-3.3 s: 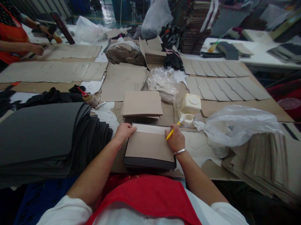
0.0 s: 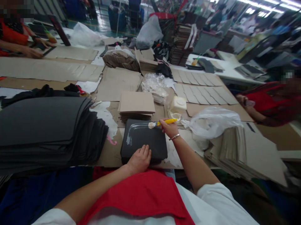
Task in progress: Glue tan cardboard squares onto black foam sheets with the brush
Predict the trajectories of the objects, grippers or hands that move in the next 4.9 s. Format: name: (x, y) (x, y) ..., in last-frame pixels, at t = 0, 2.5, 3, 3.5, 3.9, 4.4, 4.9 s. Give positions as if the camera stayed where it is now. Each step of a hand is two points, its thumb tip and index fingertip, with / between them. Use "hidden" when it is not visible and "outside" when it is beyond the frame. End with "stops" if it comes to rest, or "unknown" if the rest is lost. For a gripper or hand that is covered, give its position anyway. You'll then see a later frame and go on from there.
yellow glue brush: (162, 123) hidden (175, 132) (170, 134) stops
tan cardboard square: (137, 102) (146, 88) (147, 131) (146, 136) stops
left hand: (148, 157)/(151, 151) (141, 102)/(138, 96) (129, 127)/(127, 132) (130, 131)/(126, 136) stops

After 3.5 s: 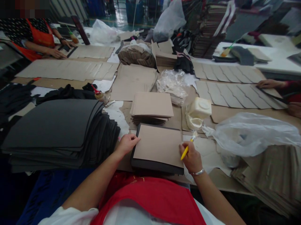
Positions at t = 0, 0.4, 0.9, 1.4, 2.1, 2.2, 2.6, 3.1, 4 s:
yellow glue brush: (188, 147) (187, 147) (186, 148) (186, 146) (201, 139) (193, 132) (172, 130) (217, 159) (186, 154)
left hand: (141, 138)/(136, 143) (140, 138)/(136, 143) (141, 140)/(136, 145) (140, 139)/(135, 144) (144, 146)/(150, 142) (148, 149)/(150, 141) (150, 154)/(149, 141) stops
right hand: (181, 146)/(182, 146) (180, 145)/(182, 145) (180, 146)/(181, 146) (178, 146)/(181, 145) (191, 135)/(193, 131) (190, 127)/(183, 126) (167, 127)/(168, 129) (207, 153)/(203, 147) (185, 156)/(183, 151)

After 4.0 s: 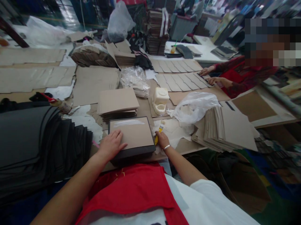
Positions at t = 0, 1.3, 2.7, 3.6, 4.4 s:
yellow glue brush: (158, 134) (148, 118) (148, 117) (158, 125) (144, 134)
black foam sheet: (19, 134) (19, 134) (19, 134) (19, 134) outside
left hand: (125, 143)/(123, 134) (113, 124)/(112, 129) (112, 123)/(110, 128) (72, 154)/(69, 144) (28, 149)/(13, 146)
right hand: (157, 136)/(155, 133) (143, 118)/(146, 116) (145, 117)/(147, 114) (152, 124)/(153, 121) (135, 135)/(135, 130)

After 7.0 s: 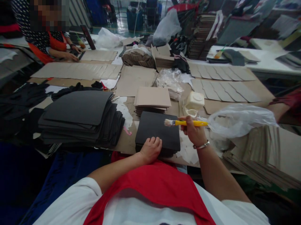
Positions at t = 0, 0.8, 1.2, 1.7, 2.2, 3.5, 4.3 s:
yellow glue brush: (185, 123) (179, 116) (191, 132) (171, 115) (179, 88) (189, 102) (199, 109)
tan cardboard square: (153, 97) (153, 97) (153, 97) (153, 97) (152, 94) (154, 97) (151, 83)
left hand: (159, 147)/(162, 141) (159, 147)/(162, 141) (161, 148)/(161, 142) (163, 146)/(161, 142) (168, 109)/(165, 103) (161, 107)/(159, 103) (147, 95)/(143, 91)
right hand: (183, 117)/(178, 120) (175, 113)/(175, 117) (187, 126)/(188, 132) (167, 111)/(168, 114) (175, 81)/(173, 86) (189, 98)/(188, 101) (201, 108)/(201, 107)

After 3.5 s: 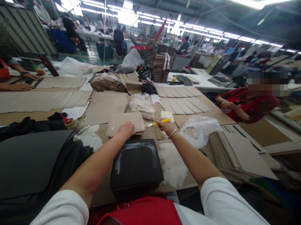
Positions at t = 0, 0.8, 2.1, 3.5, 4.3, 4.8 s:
yellow glue brush: (159, 122) (169, 127) (167, 126) (167, 126) (169, 126) (174, 128)
tan cardboard square: (126, 122) (115, 115) (135, 156) stops
left hand: (134, 132)/(131, 128) (111, 132)/(106, 126) (116, 156)/(113, 165) (127, 159)/(133, 155) (142, 166)/(142, 152) (143, 166)/(143, 154)
right hand: (157, 121)/(158, 123) (170, 127)/(170, 126) (152, 149)/(157, 156) (148, 152)/(145, 147) (167, 129)/(171, 126) (171, 128)/(170, 130)

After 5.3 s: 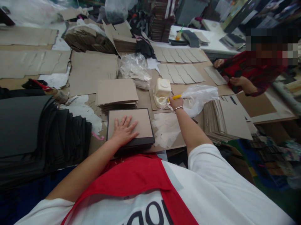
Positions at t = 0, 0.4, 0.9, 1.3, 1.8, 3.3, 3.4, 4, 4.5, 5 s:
yellow glue brush: (169, 102) (167, 106) (174, 105) (173, 103) (166, 118) (142, 130) (142, 131) (142, 132) (145, 124) (128, 116)
left hand: (137, 132)/(137, 121) (137, 132)/(136, 121) (134, 133)/(134, 125) (125, 137)/(125, 130) (112, 141)/(109, 132) (109, 137)/(106, 140) (108, 137)/(106, 140) (109, 137)/(105, 140) (111, 136)/(105, 141) (110, 134)/(105, 140)

